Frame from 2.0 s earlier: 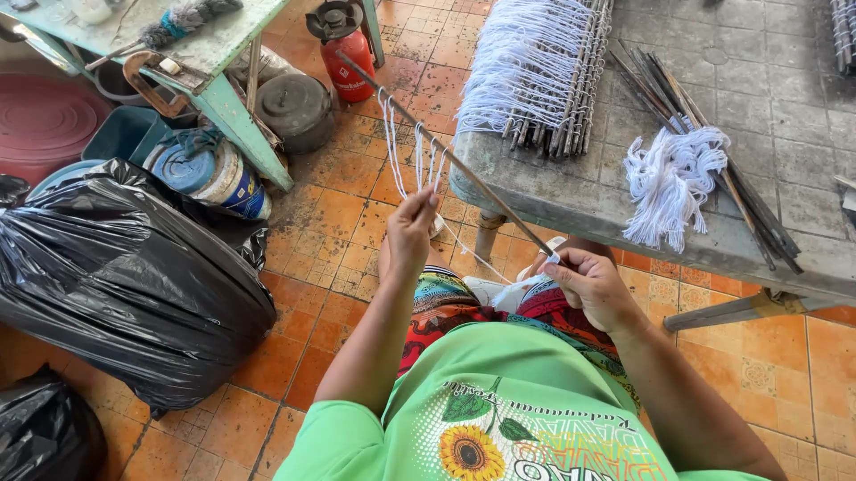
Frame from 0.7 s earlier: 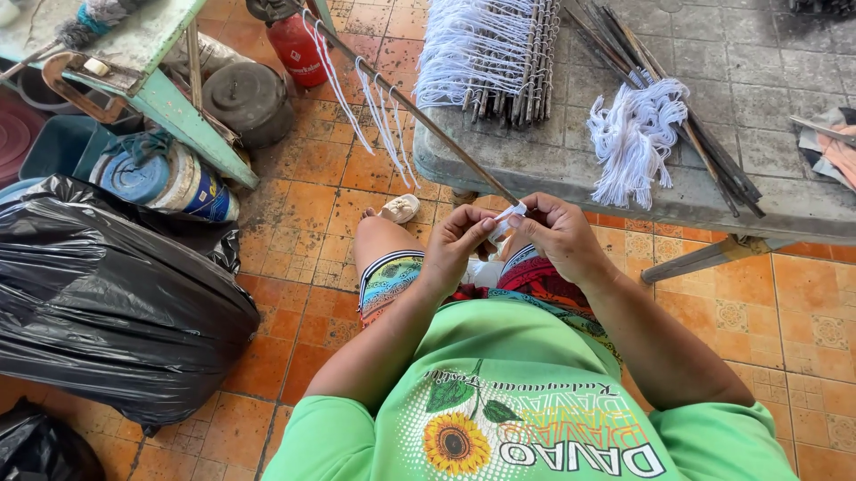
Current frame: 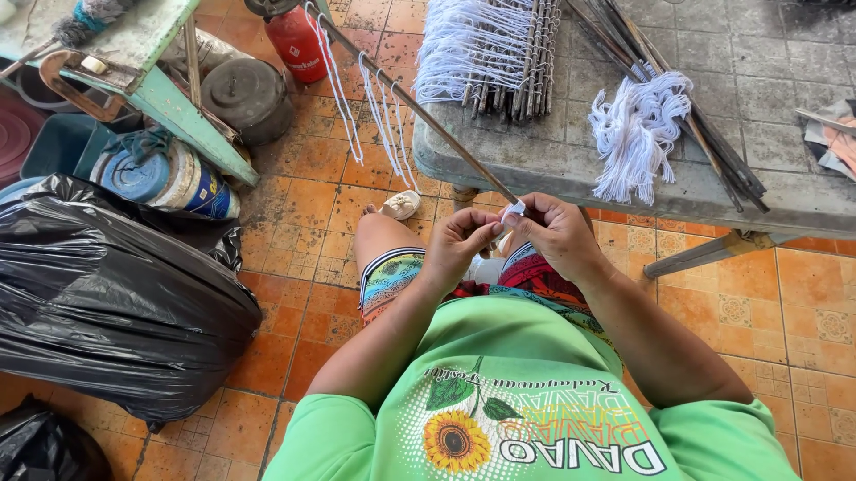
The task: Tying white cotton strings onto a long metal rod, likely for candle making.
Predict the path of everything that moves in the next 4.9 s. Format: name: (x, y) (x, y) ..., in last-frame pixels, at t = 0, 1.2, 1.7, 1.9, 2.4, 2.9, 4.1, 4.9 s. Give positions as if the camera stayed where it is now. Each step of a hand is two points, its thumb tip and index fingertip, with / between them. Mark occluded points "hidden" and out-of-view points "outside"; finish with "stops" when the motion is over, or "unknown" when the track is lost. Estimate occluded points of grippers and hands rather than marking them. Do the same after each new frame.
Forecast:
metal rod with white strings: (408, 100) (416, 101) (414, 99) (412, 101) (385, 116) (421, 91) (396, 116) (447, 93)
left hand: (500, 226)/(499, 222) (503, 224)/(503, 221) (499, 223)/(498, 225) (501, 221)/(499, 225) (477, 193)/(486, 201) (508, 225)/(513, 199) (421, 165)/(428, 169) (413, 223)/(422, 224)
right hand: (505, 210)/(504, 211) (511, 220)/(509, 222) (507, 223)/(508, 224) (506, 224)/(507, 225) (503, 231)/(506, 233) (510, 221)/(512, 218) (520, 231)/(522, 236) (559, 216)/(555, 224)

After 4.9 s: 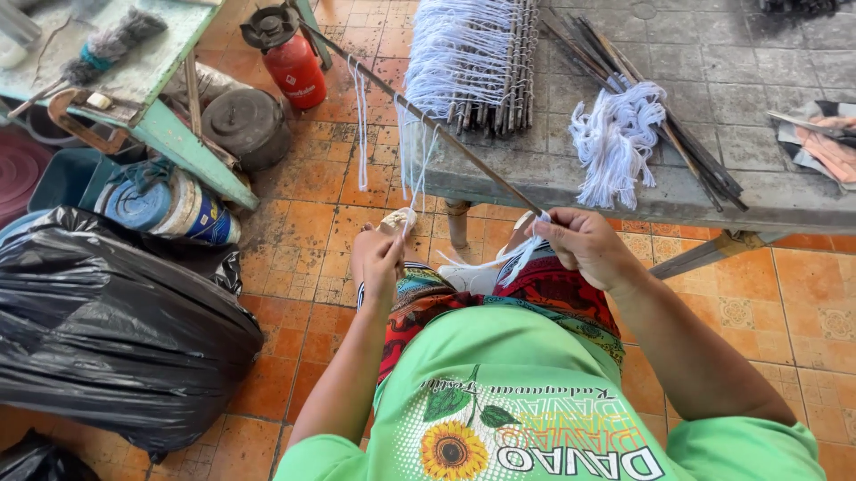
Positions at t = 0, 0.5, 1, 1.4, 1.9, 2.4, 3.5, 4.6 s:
metal rod with white strings: (421, 116) (382, 113) (375, 127) (377, 131) (431, 90) (373, 125) (402, 112) (381, 116)
left hand: (400, 240)/(409, 241) (480, 212)/(501, 201) (467, 202)/(472, 199) (385, 169)/(393, 169) (363, 250)/(366, 242) (502, 232)/(501, 220) (428, 238)/(434, 233) (492, 223)/(495, 225)
right hand: (535, 225)/(532, 233) (519, 223)/(509, 197) (508, 223)/(507, 226) (512, 228)/(506, 232) (537, 204)/(536, 207) (510, 223)/(505, 225) (527, 223)/(525, 228) (515, 227)/(512, 234)

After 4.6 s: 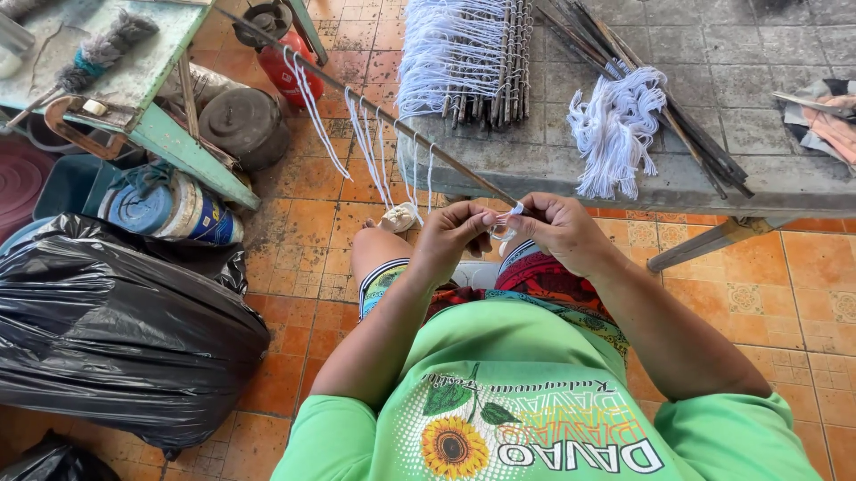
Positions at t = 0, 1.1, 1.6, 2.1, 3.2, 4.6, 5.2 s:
metal rod with white strings: (374, 110) (376, 109) (375, 110) (381, 118) (379, 119) (390, 119) (365, 117)
left hand: (491, 217)/(495, 218) (507, 232)/(498, 231) (471, 212)/(486, 230) (421, 184)/(440, 189) (501, 222)/(502, 211) (459, 222)/(481, 209) (498, 236)/(493, 223)
right hand: (514, 220)/(512, 227) (514, 219)/(511, 228) (511, 220)/(508, 223) (512, 226)/(512, 228) (514, 217)/(508, 222) (518, 204)/(502, 208) (506, 216)/(501, 213)

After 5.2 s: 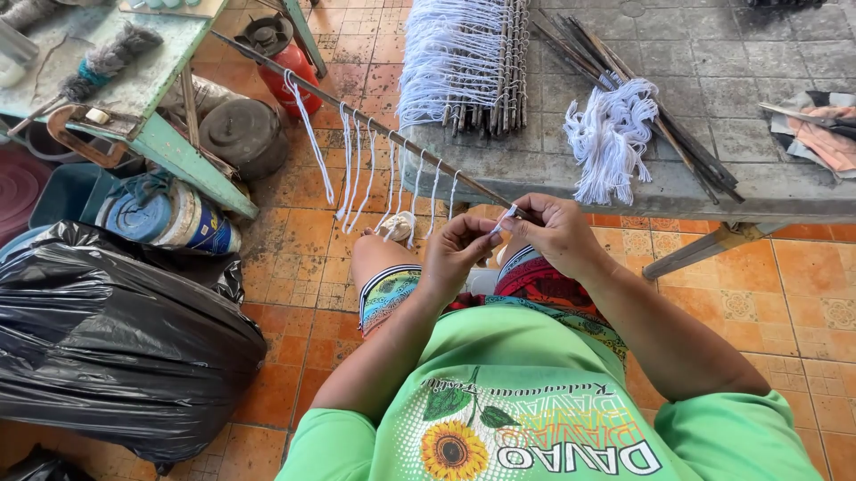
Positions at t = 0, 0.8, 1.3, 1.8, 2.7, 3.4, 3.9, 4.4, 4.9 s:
metal rod with white strings: (370, 123) (378, 129) (402, 92) (362, 148) (393, 107) (389, 107) (365, 116) (378, 118) (363, 120)
left hand: (499, 239)/(493, 227) (448, 204)/(451, 205) (431, 266)/(433, 256) (493, 248)/(487, 221) (428, 287)/(426, 288) (489, 220)/(487, 218) (477, 212)/(478, 215) (465, 217)/(468, 218) (488, 228)/(484, 216)
right hand: (506, 219)/(502, 216) (513, 225)/(512, 226) (536, 200)/(536, 204) (492, 231)/(493, 236) (527, 211)/(516, 207) (506, 216)/(507, 213) (499, 225)/(500, 220) (508, 228)/(507, 222) (496, 219)/(497, 215)

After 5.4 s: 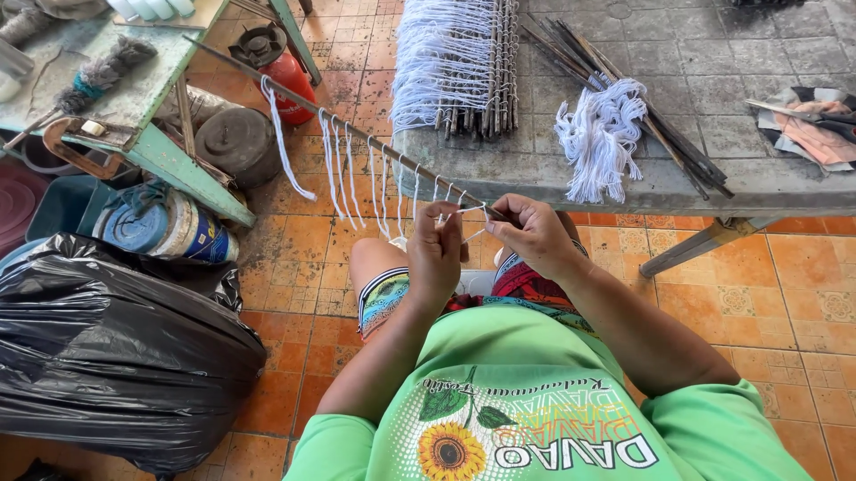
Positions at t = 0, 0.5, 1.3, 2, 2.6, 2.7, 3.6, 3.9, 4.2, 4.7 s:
metal rod with white strings: (348, 127) (353, 135) (367, 131) (364, 120) (419, 116) (388, 123) (391, 146) (369, 104) (406, 21) (489, 42)
left hand: (453, 220)/(459, 211) (481, 235)/(479, 212) (492, 244)/(480, 210) (487, 246)/(495, 242) (444, 288)/(444, 287) (459, 255)/(462, 252) (422, 175)/(422, 185) (390, 109)/(389, 119) (428, 33)/(422, 43) (499, 79)/(488, 84)
right hand: (487, 227)/(485, 226) (491, 219)/(489, 218) (507, 216)/(488, 195) (522, 209)/(508, 192) (534, 184)/(517, 168) (516, 197)/(501, 181) (503, 182)/(493, 173) (545, 139)/(534, 137) (555, 128)/(543, 128) (553, 131)/(545, 129)

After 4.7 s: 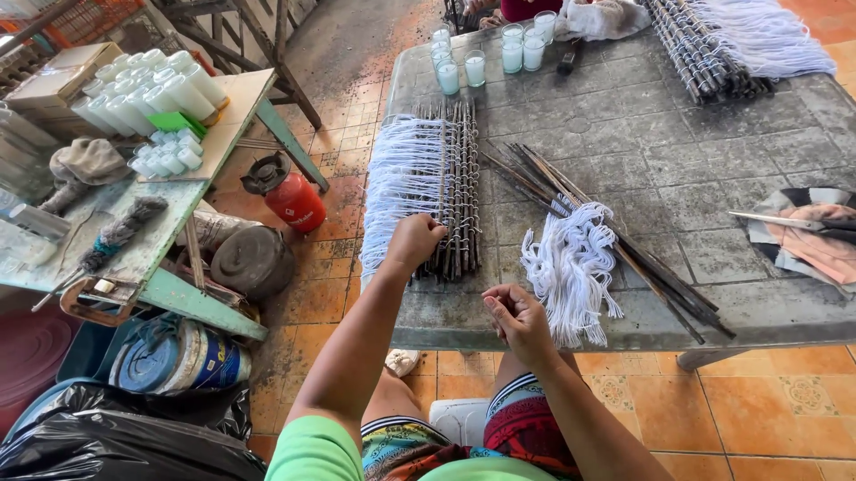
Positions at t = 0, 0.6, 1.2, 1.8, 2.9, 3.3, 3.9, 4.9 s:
left hand: (446, 230)/(437, 233) (486, 307)/(487, 299) (462, 405)/(475, 408) (472, 411)/(476, 415) (469, 415)/(468, 437) (468, 413)/(469, 432) (469, 403)/(473, 414) (469, 410)/(472, 417)
right hand: (491, 301)/(483, 298) (492, 301)/(482, 299) (458, 335)/(460, 336) (449, 451)/(465, 440) (437, 465)/(434, 463) (437, 466)/(435, 462) (523, 350)/(519, 338) (650, 251)/(656, 238)

